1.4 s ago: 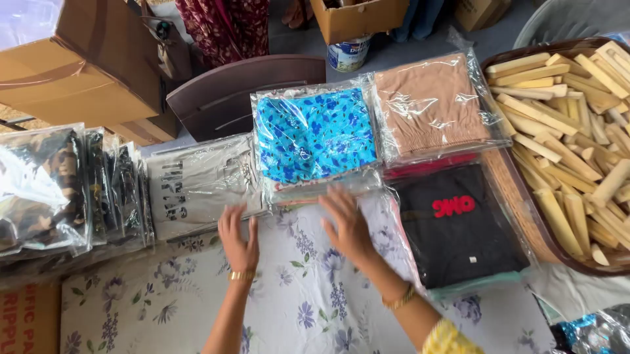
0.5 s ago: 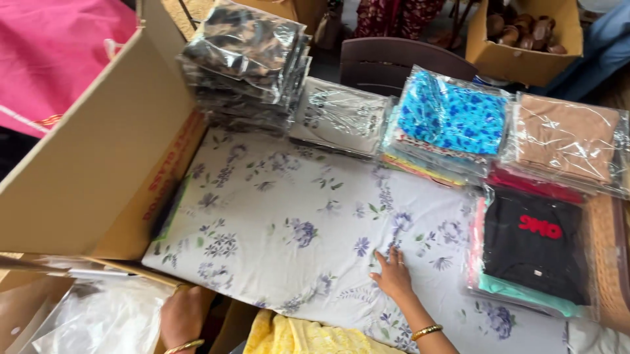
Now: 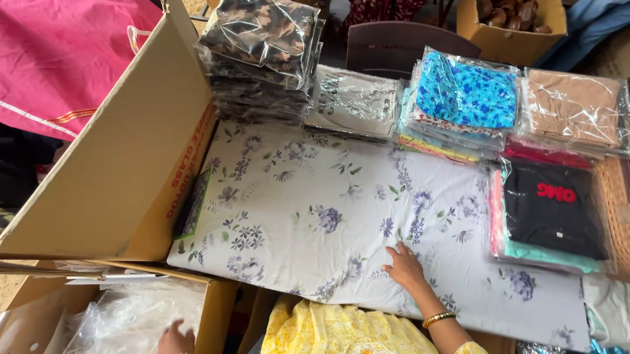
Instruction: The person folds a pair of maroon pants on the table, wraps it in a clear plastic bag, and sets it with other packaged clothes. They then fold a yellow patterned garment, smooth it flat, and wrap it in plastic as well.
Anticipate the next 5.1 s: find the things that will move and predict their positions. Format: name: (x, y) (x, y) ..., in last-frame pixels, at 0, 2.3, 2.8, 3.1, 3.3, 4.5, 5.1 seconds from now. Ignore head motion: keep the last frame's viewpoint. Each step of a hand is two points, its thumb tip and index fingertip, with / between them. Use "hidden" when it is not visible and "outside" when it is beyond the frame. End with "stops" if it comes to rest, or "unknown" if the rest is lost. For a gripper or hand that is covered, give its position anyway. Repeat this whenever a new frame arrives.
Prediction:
maroon pants: hidden hidden hidden hidden hidden (117, 162) (381, 240)
right hand: (383, 268)/(388, 246) (347, 266)/(368, 238) (346, 261)/(369, 232) (346, 259)/(369, 231) (345, 259)/(369, 231) (369, 269)/(375, 244) (391, 276)/(373, 220)

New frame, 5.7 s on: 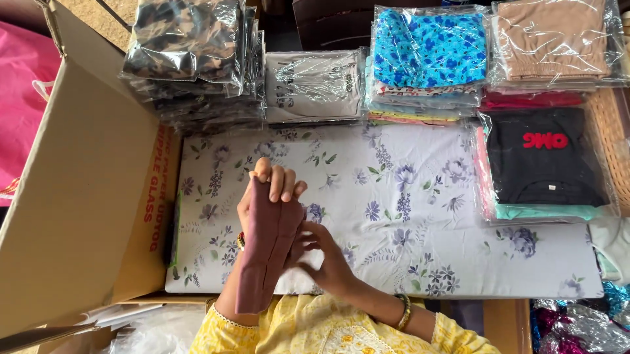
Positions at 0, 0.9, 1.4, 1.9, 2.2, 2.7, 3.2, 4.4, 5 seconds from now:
maroon pants: (268, 246) (285, 280) (352, 211) (342, 216) (392, 231) (327, 188) (330, 189) (360, 193) (361, 191)
left hand: (252, 170)/(261, 181) (280, 213)/(288, 230) (335, 230)/(334, 183) (337, 244)/(346, 198) (325, 258)/(330, 242) (253, 185)/(247, 173) (257, 206)/(235, 205) (348, 208)/(336, 187) (360, 232)/(362, 215)
right hand: (295, 265)/(304, 222) (275, 232)/(276, 234) (361, 212)/(357, 199) (354, 214)/(361, 202) (413, 166)/(415, 160) (418, 176)/(431, 171) (419, 197)/(428, 195) (370, 196)/(373, 184) (315, 202)/(309, 188)

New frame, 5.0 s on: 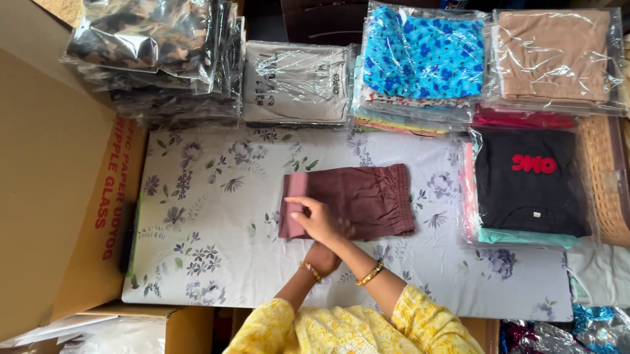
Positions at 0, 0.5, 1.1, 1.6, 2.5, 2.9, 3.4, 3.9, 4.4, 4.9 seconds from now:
maroon pants: (346, 202) (340, 202) (339, 201) (339, 201) (339, 201) (337, 203) (308, 201) (306, 203) (305, 199) (310, 202)
left hand: (342, 246)/(346, 228) (303, 224)/(298, 212) (316, 201)/(312, 182) (293, 197)/(279, 177) (310, 216)/(297, 194) (320, 226)/(315, 207) (287, 195)/(304, 190) (282, 206)/(274, 190) (315, 208)/(307, 185) (288, 201)/(277, 204)
right hand: (296, 215)/(291, 199) (318, 212)/(316, 199) (317, 218)/(318, 194) (337, 217)/(340, 192) (356, 228)/(360, 205) (387, 222)/(410, 204) (303, 238)/(308, 202) (325, 242)/(324, 221) (312, 245)/(314, 218) (367, 237)/(373, 217)

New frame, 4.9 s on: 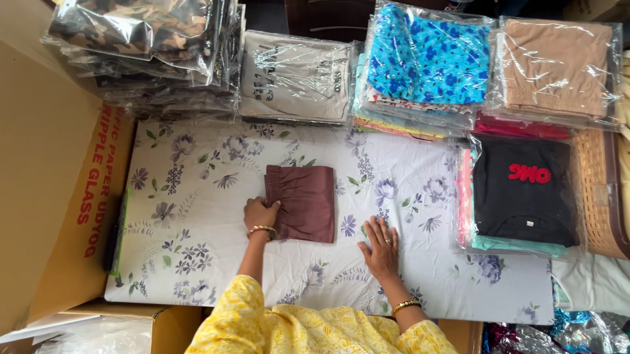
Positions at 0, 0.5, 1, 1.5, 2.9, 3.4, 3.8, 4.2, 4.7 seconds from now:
maroon pants: (301, 203) (320, 191) (317, 201) (317, 201) (320, 199) (321, 203) (330, 196) stops
left hand: (279, 202)/(267, 204) (332, 228)/(333, 213) (317, 218)/(317, 199) (327, 217)/(320, 191) (308, 226)/(292, 225) (310, 225)/(304, 209) (314, 232)/(300, 216) (338, 252)/(331, 218) (279, 270)/(278, 245)
right hand: (359, 242)/(366, 222) (361, 243)/(367, 224) (329, 221)/(327, 204) (335, 211)/(341, 188) (352, 218)/(363, 200) (351, 218)/(356, 202) (364, 222)/(376, 203) (343, 240)/(349, 209) (373, 231)/(385, 206)

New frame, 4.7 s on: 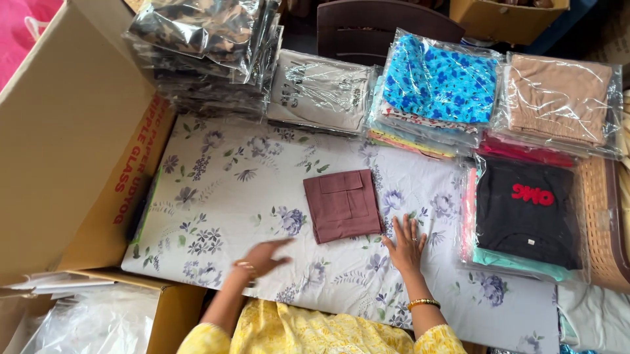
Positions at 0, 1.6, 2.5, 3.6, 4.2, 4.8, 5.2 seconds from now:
maroon pants: (343, 206) (343, 206) (340, 200) (366, 203) (336, 205) (332, 206) (326, 206)
clear plastic bag: hidden hidden (292, 187) hidden (349, 206) (339, 222) (330, 222)
right hand: (381, 238)/(395, 216) (372, 248)/(387, 226) (368, 216)/(387, 205) (401, 224)/(408, 209) (367, 231)/(373, 220) (365, 240)/(370, 227) (348, 206)/(357, 191)

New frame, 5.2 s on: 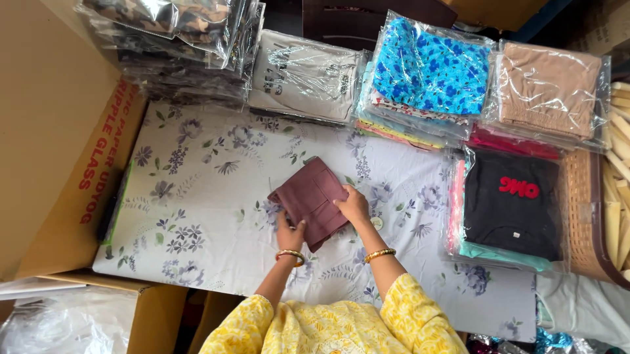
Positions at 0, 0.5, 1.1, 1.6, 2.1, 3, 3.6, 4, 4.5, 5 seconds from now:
maroon pants: (312, 202) (331, 195) (383, 193) (375, 199) (365, 205) (368, 229) (349, 225) (361, 224) (356, 233) (366, 236)
clear plastic bag: (317, 216) (317, 206) (316, 177) (313, 174) (320, 179) (316, 176) (309, 172) (309, 182) (312, 188) (319, 186)
left hand: (304, 221)/(287, 209) (321, 222)/(323, 205) (313, 220)/(314, 194) (313, 215)/(310, 212) (323, 208)/(317, 206) (336, 234)/(336, 198) (335, 200)/(337, 198) (347, 218)/(355, 211) (348, 214)/(357, 207) (362, 223)/(374, 219)
right hand: (335, 199)/(343, 184) (336, 210)/(344, 190) (384, 213)/(398, 195) (378, 220)/(391, 199) (371, 234)/(381, 215) (373, 246)/(384, 225) (372, 250)/(355, 232) (371, 241)/(368, 225) (378, 241)/(364, 236) (386, 237)/(374, 218)

